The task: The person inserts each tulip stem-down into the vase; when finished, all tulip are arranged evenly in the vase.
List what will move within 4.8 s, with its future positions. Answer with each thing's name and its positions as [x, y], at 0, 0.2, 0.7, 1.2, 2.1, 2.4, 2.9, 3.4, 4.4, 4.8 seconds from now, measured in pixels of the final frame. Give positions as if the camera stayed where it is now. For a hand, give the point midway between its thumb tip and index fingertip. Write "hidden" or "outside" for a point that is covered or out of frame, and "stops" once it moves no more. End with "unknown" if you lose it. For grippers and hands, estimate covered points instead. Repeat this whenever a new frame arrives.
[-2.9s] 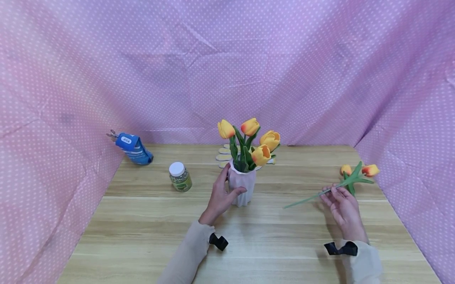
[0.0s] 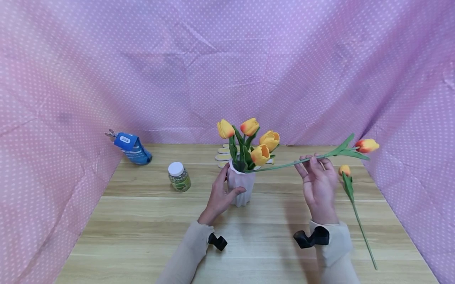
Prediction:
yellow-orange artificial tulip: [316, 158] [317, 157] [320, 153] [320, 153] [304, 153] [297, 152] [289, 160] [288, 160] [280, 157] [270, 157]
right hand: [314, 157] [314, 155] [309, 153] [296, 155] [272, 161] [269, 163] [261, 164] [281, 162] [292, 165] [275, 164]

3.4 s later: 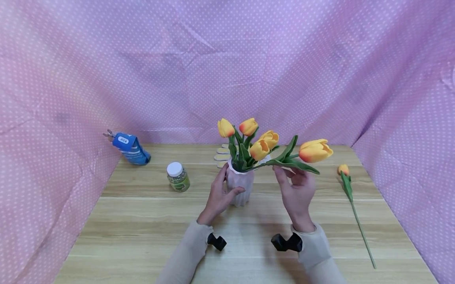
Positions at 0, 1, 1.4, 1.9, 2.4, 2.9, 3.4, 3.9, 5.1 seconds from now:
yellow-orange artificial tulip: [287, 159] [279, 156] [269, 156] [253, 154] [258, 158] stops
right hand: [280, 162] [291, 164] [274, 163] [260, 164] [259, 168] [273, 170] [302, 167] [335, 165] [356, 186]

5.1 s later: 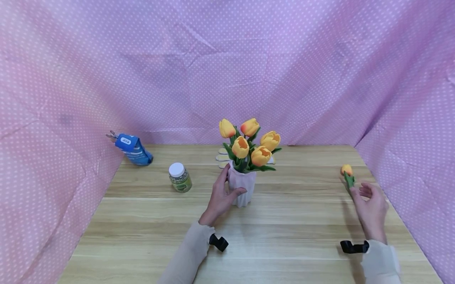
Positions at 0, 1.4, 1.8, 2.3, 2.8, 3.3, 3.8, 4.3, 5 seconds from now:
yellow-orange artificial tulip: [351, 188] [351, 188] [356, 208] [356, 208] [352, 208] [352, 208] [350, 210] [346, 209] [344, 204]
right hand: [359, 186] [357, 205] [358, 208] [358, 210] [355, 209] [354, 210] [352, 209] [348, 208] [348, 202]

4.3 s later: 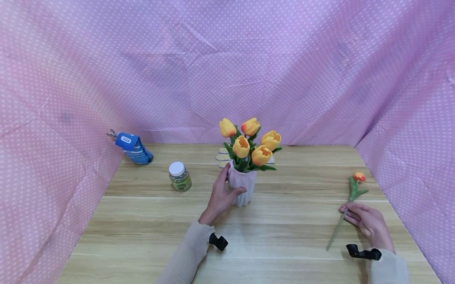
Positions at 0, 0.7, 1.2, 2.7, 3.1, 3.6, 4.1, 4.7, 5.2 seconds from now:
yellow-orange artificial tulip: [347, 208] [345, 204] [343, 198] [353, 182] [351, 178] [345, 173] [339, 167] [330, 161] [325, 158]
right hand: [348, 208] [348, 203] [346, 198] [353, 184] [350, 180] [344, 175] [338, 169] [329, 162] [322, 159]

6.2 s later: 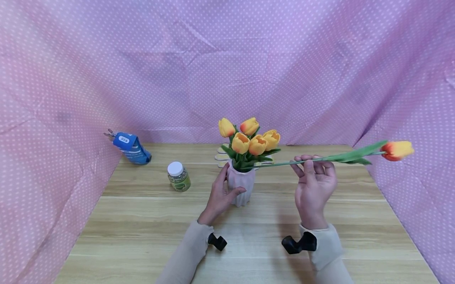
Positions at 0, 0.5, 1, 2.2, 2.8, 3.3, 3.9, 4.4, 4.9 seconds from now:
yellow-orange artificial tulip: [328, 159] [327, 159] [313, 162] [291, 154] [286, 156] [286, 156] [286, 156] [283, 152] [277, 143]
right hand: [311, 159] [295, 161] [276, 165] [260, 165] [264, 167] [291, 169] [296, 171] [294, 168] [283, 166]

